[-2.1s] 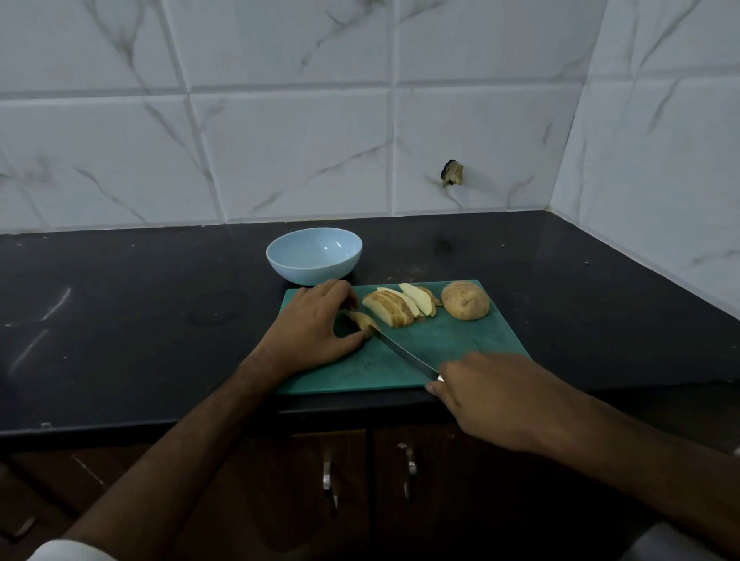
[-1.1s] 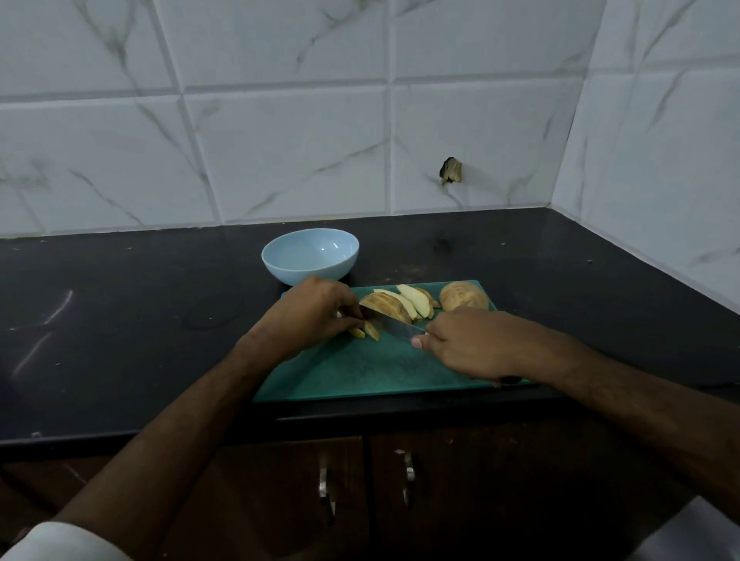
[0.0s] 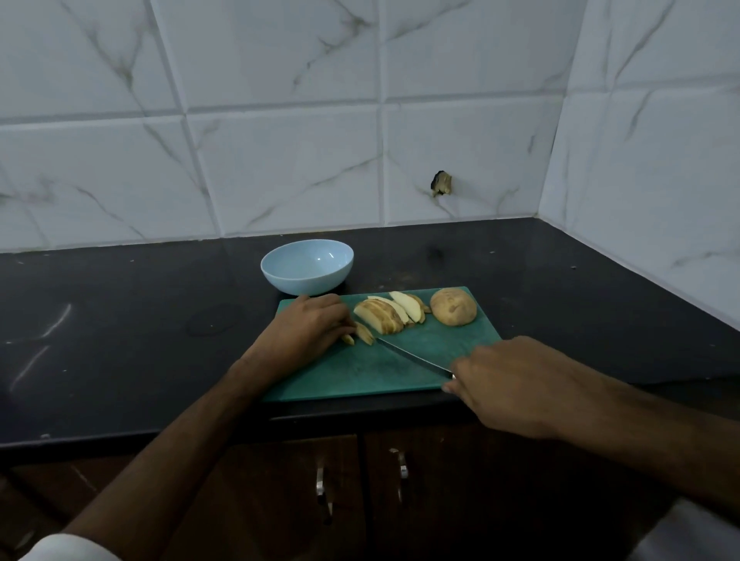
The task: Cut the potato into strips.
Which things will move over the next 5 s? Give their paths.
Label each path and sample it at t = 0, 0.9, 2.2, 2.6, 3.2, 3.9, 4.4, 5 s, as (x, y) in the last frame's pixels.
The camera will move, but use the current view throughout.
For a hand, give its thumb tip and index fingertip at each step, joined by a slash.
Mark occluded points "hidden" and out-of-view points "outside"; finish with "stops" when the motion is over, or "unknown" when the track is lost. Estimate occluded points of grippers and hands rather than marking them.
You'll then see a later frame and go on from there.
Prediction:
black-handled kitchen knife: (430, 365) (438, 286) (447, 280) (446, 280) (447, 281) (452, 279) (454, 277) (462, 273)
potato strip with brown skin: (360, 332) (352, 336) (340, 328) stops
pale potato wedge strip: (367, 335) (361, 332) (351, 334) stops
left hand: (352, 329)/(346, 328) (351, 338)/(346, 327) (377, 322)/(396, 292) (372, 314)/(392, 303) (396, 307)/(402, 301) (388, 314)/(393, 309) (387, 317)/(405, 304) (402, 286)/(407, 275)
right hand: (436, 382)/(464, 391) (437, 282)/(441, 317) (447, 279)/(448, 312) (446, 279)/(446, 313) (448, 278)/(447, 312) (450, 276)/(451, 309) (454, 274)/(451, 307) (462, 269)/(458, 302)

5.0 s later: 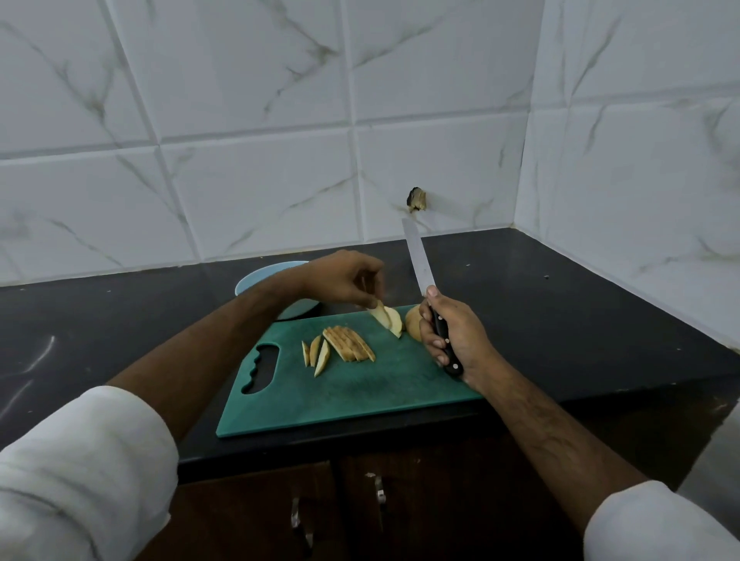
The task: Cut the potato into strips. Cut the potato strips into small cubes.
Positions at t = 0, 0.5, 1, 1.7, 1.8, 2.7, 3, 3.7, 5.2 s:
black-handled kitchen knife: (429, 291) (429, 290) (429, 290) (428, 291) (427, 290) (427, 294) (415, 300) (375, 364) (382, 366)
stack of potato slices: (348, 344) (348, 344) (348, 344) (352, 342) (355, 342) (359, 328) stops
half-moon potato slice: (379, 315) (387, 320) (382, 324) (364, 336) (365, 336) hidden hidden hidden hidden
thin potato strip: (305, 353) (305, 353) (305, 353) (305, 353) (305, 353) (307, 353) (317, 356) (300, 347) (322, 356)
potato strip with brown skin: (314, 350) (314, 350) (314, 350) (314, 350) (314, 350) (316, 354) (313, 349) (305, 337) hidden
left hand: (373, 306)/(378, 295) (368, 306)/(386, 296) (374, 322)/(390, 311) (328, 339)/(366, 328) (336, 343)/(367, 324) (285, 352)/(316, 343) (314, 353)/(312, 342) (297, 351)/(286, 343) (319, 363)/(313, 354)
right hand: (429, 288)/(426, 321) (430, 288)/(427, 322) (430, 288)/(427, 321) (429, 288)/(427, 321) (428, 288)/(426, 321) (425, 290)/(424, 322) (412, 297)/(415, 330) (370, 367)/(402, 381) (376, 369)/(408, 391)

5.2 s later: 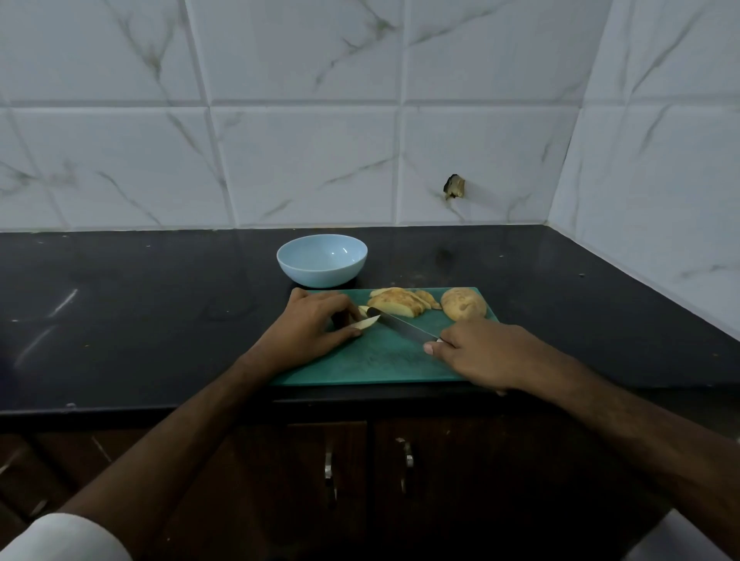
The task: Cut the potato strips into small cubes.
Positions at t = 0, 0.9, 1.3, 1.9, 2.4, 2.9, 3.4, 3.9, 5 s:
black-handled kitchen knife: (427, 338) (430, 345) (420, 355) (415, 341) (404, 345) (396, 351) (395, 354) (390, 360) (443, 310)
thin potato strip: (364, 324) (364, 331) (363, 330) (363, 332) (358, 332) (355, 334) (350, 337) (346, 337) hidden
left hand: (361, 330)/(355, 322) (360, 337)/(363, 328) (360, 338)/(360, 334) (355, 340)/(355, 337) (353, 343)/(349, 342) (350, 343)/(346, 341) (346, 341)/(346, 337) (346, 341)/(336, 321) (355, 331)/(378, 323)
right hand: (421, 340)/(450, 364) (424, 347)/(450, 368) (415, 355)/(441, 376) (406, 348)/(433, 371) (397, 349)/(423, 368) (391, 354)/(418, 374) (386, 357)/(411, 377) (383, 360)/(409, 381) (440, 313)/(461, 340)

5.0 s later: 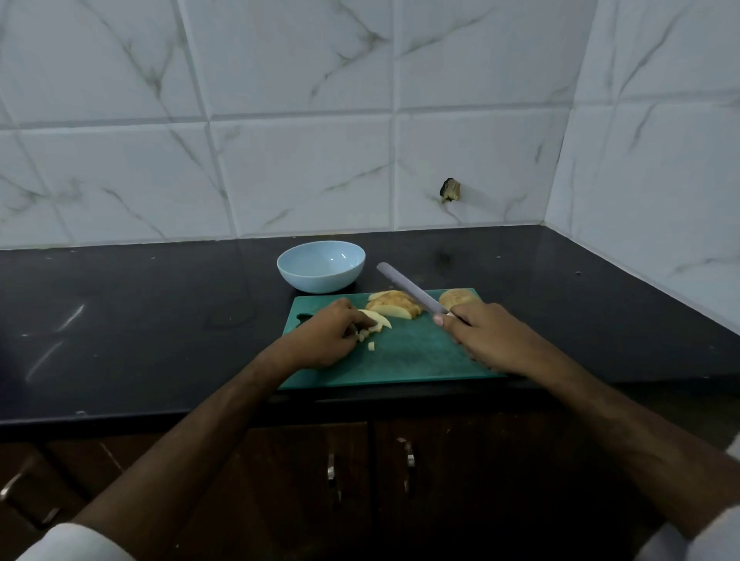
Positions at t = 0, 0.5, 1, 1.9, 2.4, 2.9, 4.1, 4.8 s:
black-handled kitchen knife: (438, 310) (425, 370) (467, 347) (413, 354) (417, 339) (401, 350) stops
potato strip with brown skin: hidden (352, 312) (356, 317) (357, 332) (357, 332) (357, 332) (352, 342) (351, 343)
bunch of small potato cubes: (369, 333) (386, 336) (402, 331) (428, 324) stops
left hand: (354, 334)/(377, 325) (330, 317)/(353, 301) (347, 317)/(352, 310) (352, 339)/(353, 331) (350, 338)/(351, 331) (347, 340)/(351, 333) (345, 349)/(348, 344) (347, 348)/(343, 338)
right hand: (435, 313)/(457, 339) (414, 375)/(446, 399) (462, 347)/(486, 371) (407, 357)/(433, 377) (412, 342)/(435, 362) (392, 355)/(419, 372) (399, 358)/(423, 373) (399, 355)/(425, 371)

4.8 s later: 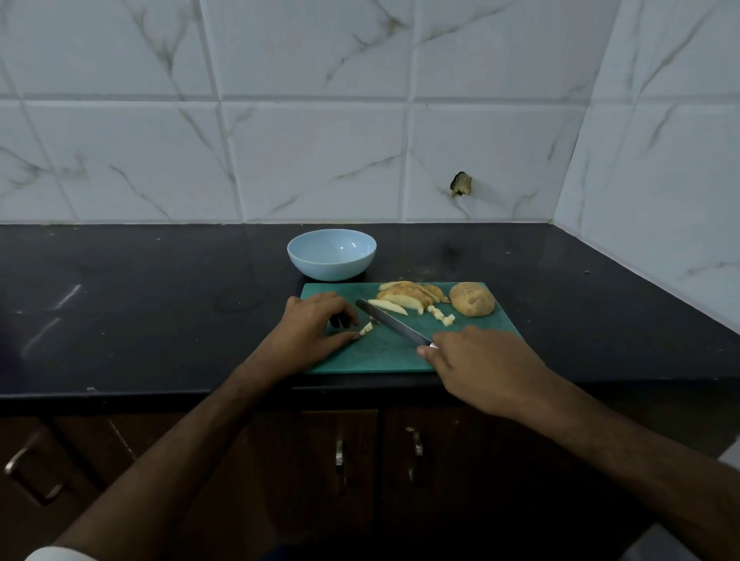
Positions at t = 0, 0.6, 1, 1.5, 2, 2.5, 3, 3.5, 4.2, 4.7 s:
black-handled kitchen knife: (421, 339) (416, 353) (448, 341) (443, 336) (416, 340) (449, 342) (427, 334) (438, 328) (439, 342) (441, 333)
pale potato wedge strip: (388, 307) (388, 307) (388, 307) (388, 307) (389, 305) (381, 309) (373, 315) (375, 318) stops
bunch of skin-on potato cubes: hidden (376, 321) (376, 321) (376, 321) (402, 319) (429, 316) stops
left hand: (360, 336)/(356, 326) (358, 336)/(357, 329) (365, 326)/(371, 308) (369, 328)/(368, 317) (362, 303)/(378, 295) (359, 318)/(369, 311) (364, 316)/(375, 309) (373, 327)/(375, 311) (370, 329)/(383, 316) (366, 331)/(368, 325)
right hand: (415, 345)/(440, 362) (414, 359)/(433, 361) (441, 343)/(470, 366) (439, 343)/(466, 370) (408, 341)/(434, 365) (446, 344)/(472, 371) (422, 333)/(444, 354) (434, 327)/(455, 348) (433, 346)/(456, 366) (434, 337)/(459, 358)

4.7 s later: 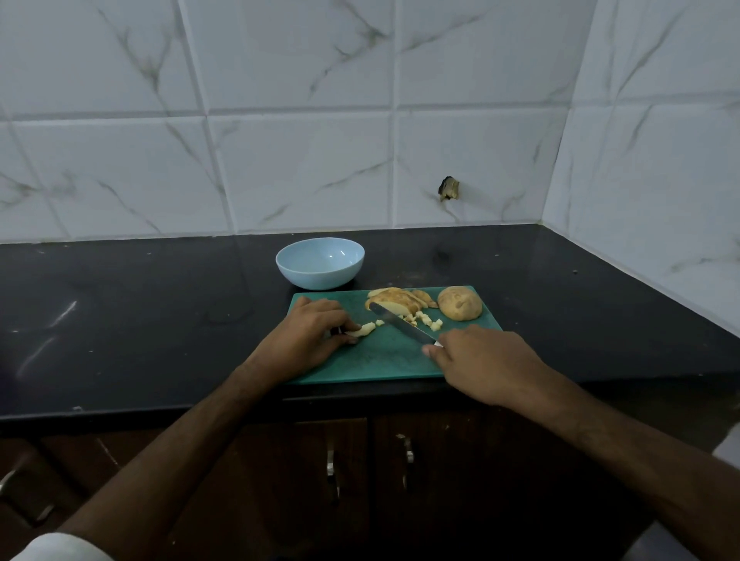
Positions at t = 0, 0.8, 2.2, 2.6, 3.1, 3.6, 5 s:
black-handled kitchen knife: (427, 339) (416, 349) (419, 344) (410, 364) (404, 363) stops
left hand: (354, 339)/(355, 333) (353, 339)/(353, 335) (353, 342)/(351, 339) (352, 342)/(351, 340) (355, 342)/(350, 340) (352, 338)/(347, 335) (354, 340)/(341, 340)
right hand: (419, 343)/(445, 363) (410, 355)/(438, 377) (412, 347)/(433, 361) (404, 369)/(429, 388) (399, 373)/(417, 386) (402, 369)/(420, 370) (394, 370)/(419, 383)

